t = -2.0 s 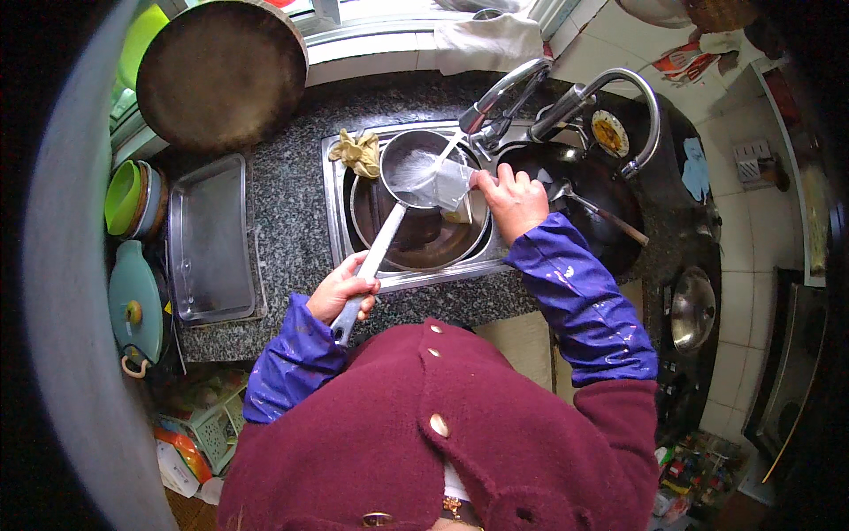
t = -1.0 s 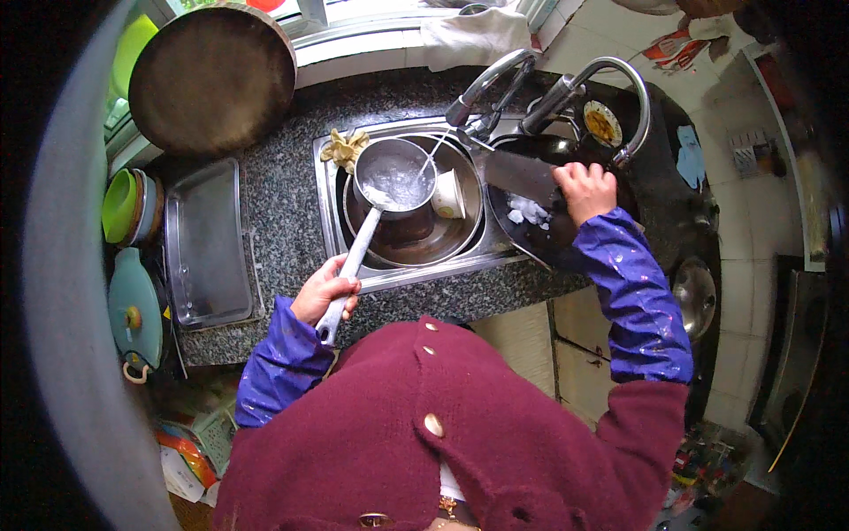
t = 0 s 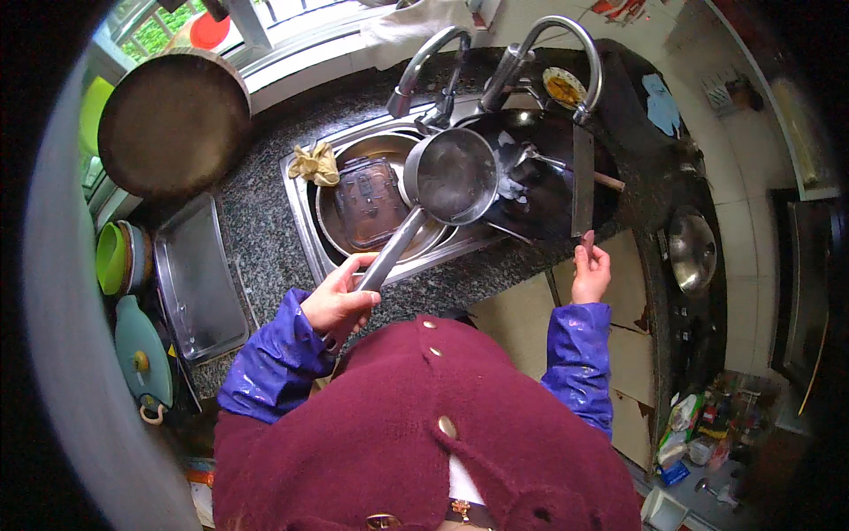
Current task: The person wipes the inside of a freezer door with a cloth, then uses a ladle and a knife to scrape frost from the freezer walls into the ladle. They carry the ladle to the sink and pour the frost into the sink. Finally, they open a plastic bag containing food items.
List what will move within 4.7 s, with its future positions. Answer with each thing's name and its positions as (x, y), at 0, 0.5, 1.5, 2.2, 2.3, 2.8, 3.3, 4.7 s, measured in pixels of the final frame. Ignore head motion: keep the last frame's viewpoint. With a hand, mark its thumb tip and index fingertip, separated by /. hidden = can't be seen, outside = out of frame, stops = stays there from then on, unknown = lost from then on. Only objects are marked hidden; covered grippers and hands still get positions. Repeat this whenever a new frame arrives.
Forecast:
steel ladle with grey handle: (438, 194) (483, 187) (571, 181) (540, 188) (535, 180) (536, 179) (541, 187) (202, 275)
cleaver with reddish handle: (582, 190) (583, 219) (594, 231) (599, 239) (597, 237) (586, 242) (587, 239) (611, 245)
left hand: (381, 297)/(383, 263) (411, 245)/(419, 217) (442, 262)/(465, 246) (432, 254)/(446, 249) (430, 247)/(444, 241) (432, 244)/(448, 213) (420, 245)/(450, 216) (349, 270)/(340, 243)
right hand: (579, 249)/(586, 247) (577, 276)/(585, 274) (580, 286)/(589, 284) (576, 292)/(584, 292) (575, 293)/(582, 292) (568, 296)/(576, 294) (567, 293)/(575, 293) (584, 294)/(583, 275)

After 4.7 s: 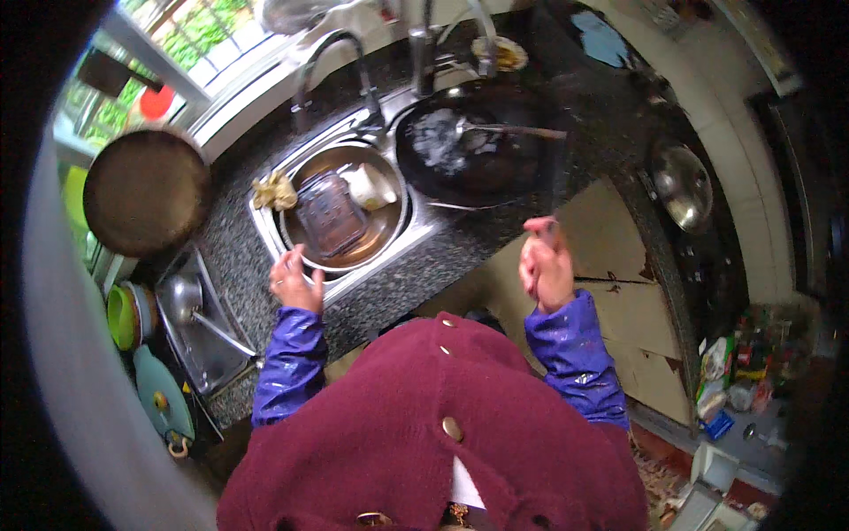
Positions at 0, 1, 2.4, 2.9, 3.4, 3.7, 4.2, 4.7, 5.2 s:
cleaver with reddish handle: (553, 186) (688, 422) (771, 417) (773, 416) (771, 423) stops
translucent plastic bag with red print: (761, 394) (761, 394) (761, 394) (761, 394) (761, 394) (754, 412) stops
left hand: (317, 277)/(301, 253) (665, 332)/(680, 330) (693, 391)/(698, 385) (701, 388)/(708, 383) (691, 376)/(695, 370) (696, 379)/(703, 374) stops
right hand: (535, 246)/(532, 227) (661, 432)/(660, 425) (770, 419)/(768, 420) (771, 420)/(770, 421) (751, 439)/(758, 440) (746, 434)/(751, 433) (749, 428)/(752, 426) (746, 432)/(748, 432) (762, 421)/(765, 422)

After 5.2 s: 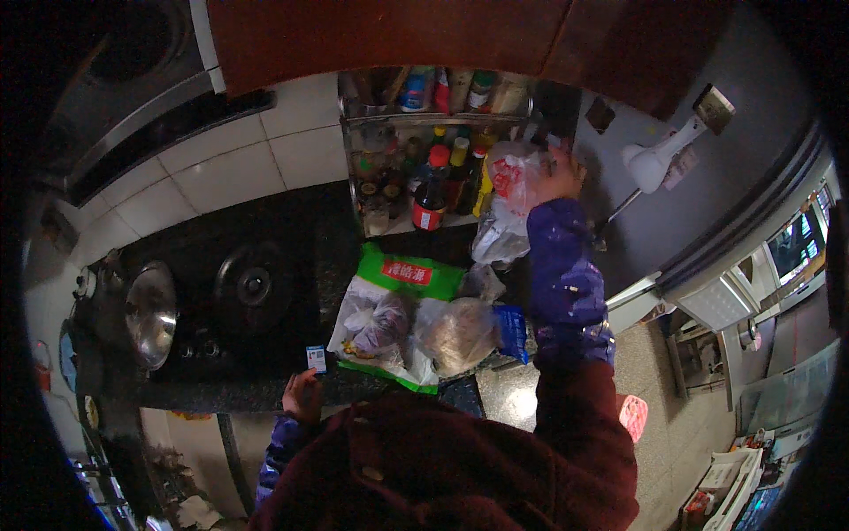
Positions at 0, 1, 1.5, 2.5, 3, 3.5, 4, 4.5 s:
translucent plastic bag with red print: (521, 175) (316, 364) (320, 367) (311, 376) (291, 373) (268, 381) (309, 364) (316, 359)
wrapped tray of orange food: hidden hidden hidden (314, 386) (304, 388) (305, 382) (490, 338) (541, 405)
left hand: (314, 386)/(312, 373) (342, 381)/(330, 350) (327, 394)/(323, 385) (305, 379)/(300, 362) (285, 382)/(282, 369) (282, 381)/(271, 376) (333, 405)/(320, 362) (296, 346)/(317, 322)
right hand: (543, 164)/(551, 152) (340, 350)/(338, 349) (353, 383)/(344, 367) (394, 343)/(394, 340) (308, 403)/(293, 389) (311, 383)/(295, 356) (518, 346)/(492, 330) (565, 419)/(547, 401)

